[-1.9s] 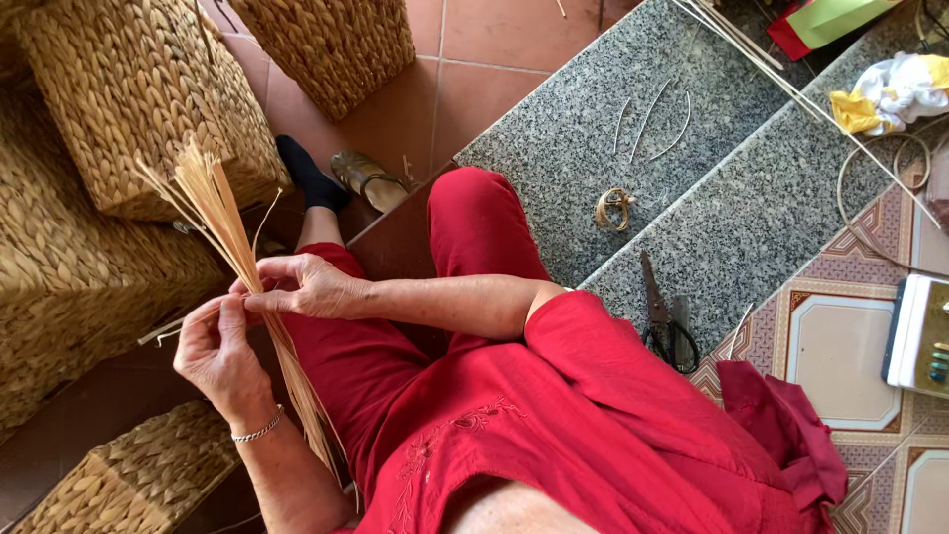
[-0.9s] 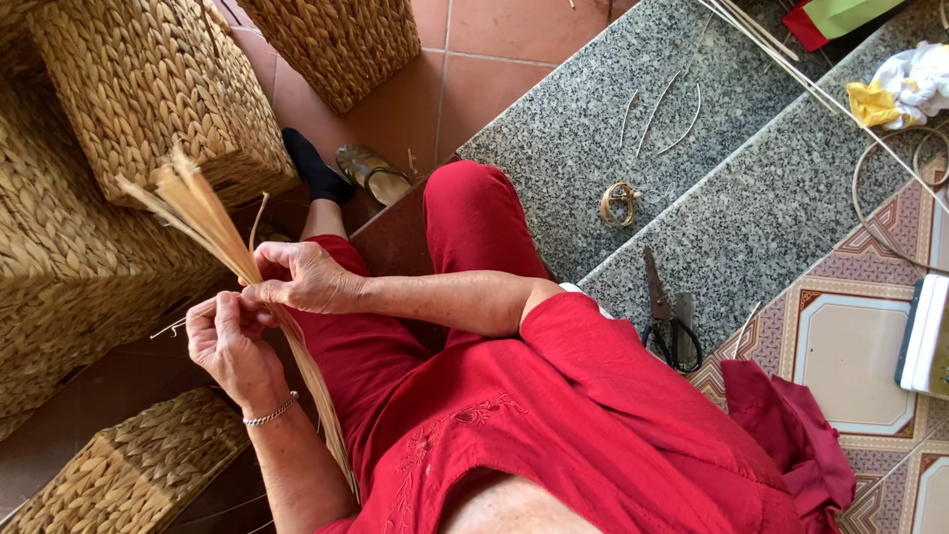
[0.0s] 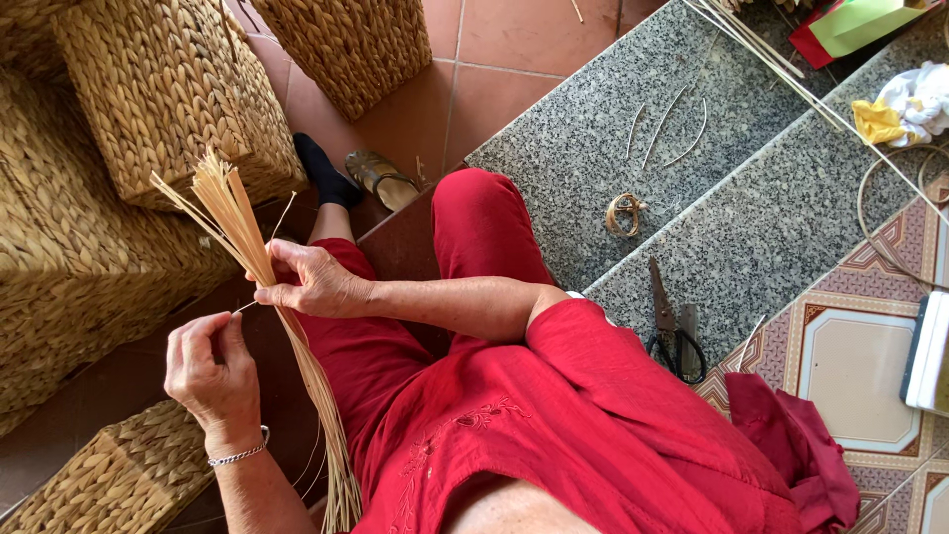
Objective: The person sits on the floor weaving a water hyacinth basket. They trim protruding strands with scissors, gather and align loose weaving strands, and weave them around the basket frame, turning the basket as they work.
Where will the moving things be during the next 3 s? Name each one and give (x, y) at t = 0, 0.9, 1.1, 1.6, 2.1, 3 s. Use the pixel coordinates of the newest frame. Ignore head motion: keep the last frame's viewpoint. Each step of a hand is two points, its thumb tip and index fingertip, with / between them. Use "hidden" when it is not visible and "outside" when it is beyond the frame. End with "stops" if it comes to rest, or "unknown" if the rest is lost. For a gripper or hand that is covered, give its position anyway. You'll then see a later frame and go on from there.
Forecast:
bundle of pale weaving strands: (285, 314) (285, 319) (284, 320) (286, 320) (294, 308) (285, 277)
left hand: (235, 313)/(225, 321) (267, 331)/(264, 329) (243, 316)/(244, 322) (276, 335)/(270, 334) (275, 300)/(270, 303) (254, 249)/(251, 258)
right hand: (257, 299)/(252, 278) (259, 300)/(250, 279) (261, 303)/(250, 284) (264, 294)/(253, 281) (283, 272)/(272, 262) (281, 241)/(269, 231)

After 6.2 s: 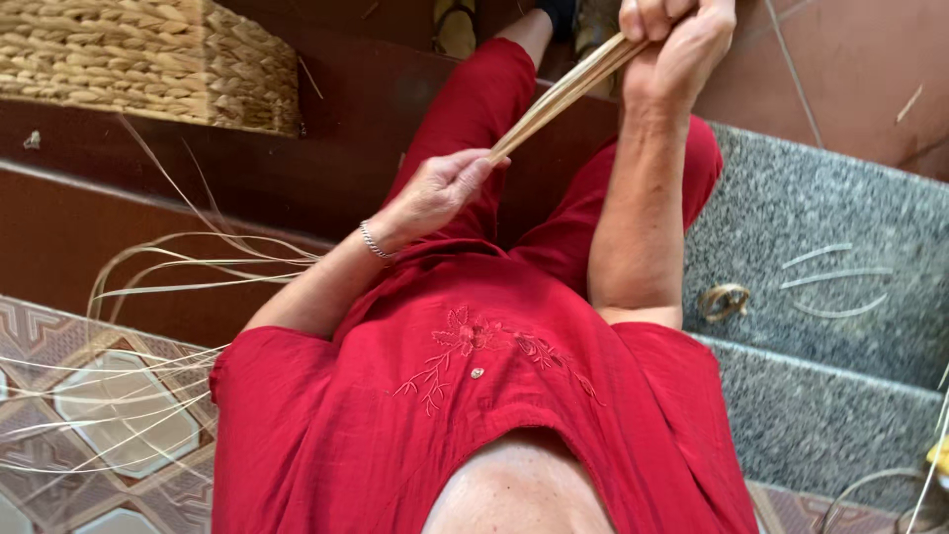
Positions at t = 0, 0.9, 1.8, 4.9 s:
bundle of pale weaving strands: (512, 141) (302, 83) (375, 34) outside
left hand: (480, 159)/(498, 161) (307, 68)/(308, 71) (359, 72)/(356, 76) (671, 243)/(709, 218)
right hand: outside (548, 2)/(551, 4) (578, 166)/(590, 168) (947, 260)/(946, 251)

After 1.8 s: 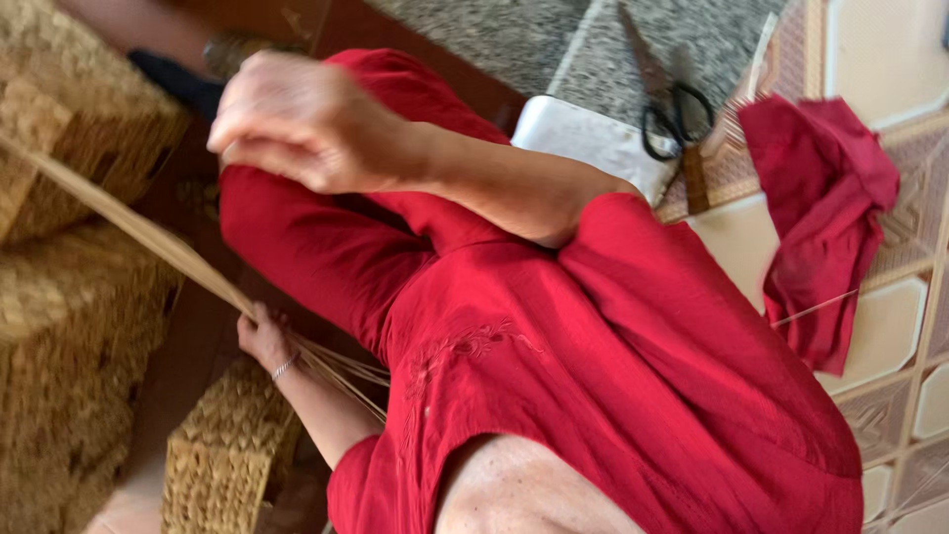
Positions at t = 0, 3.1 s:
bundle of pale weaving strands: (208, 277) (53, 12)
left hand: (248, 293)/(253, 295) outside
right hand: (252, 152)/(250, 141) outside

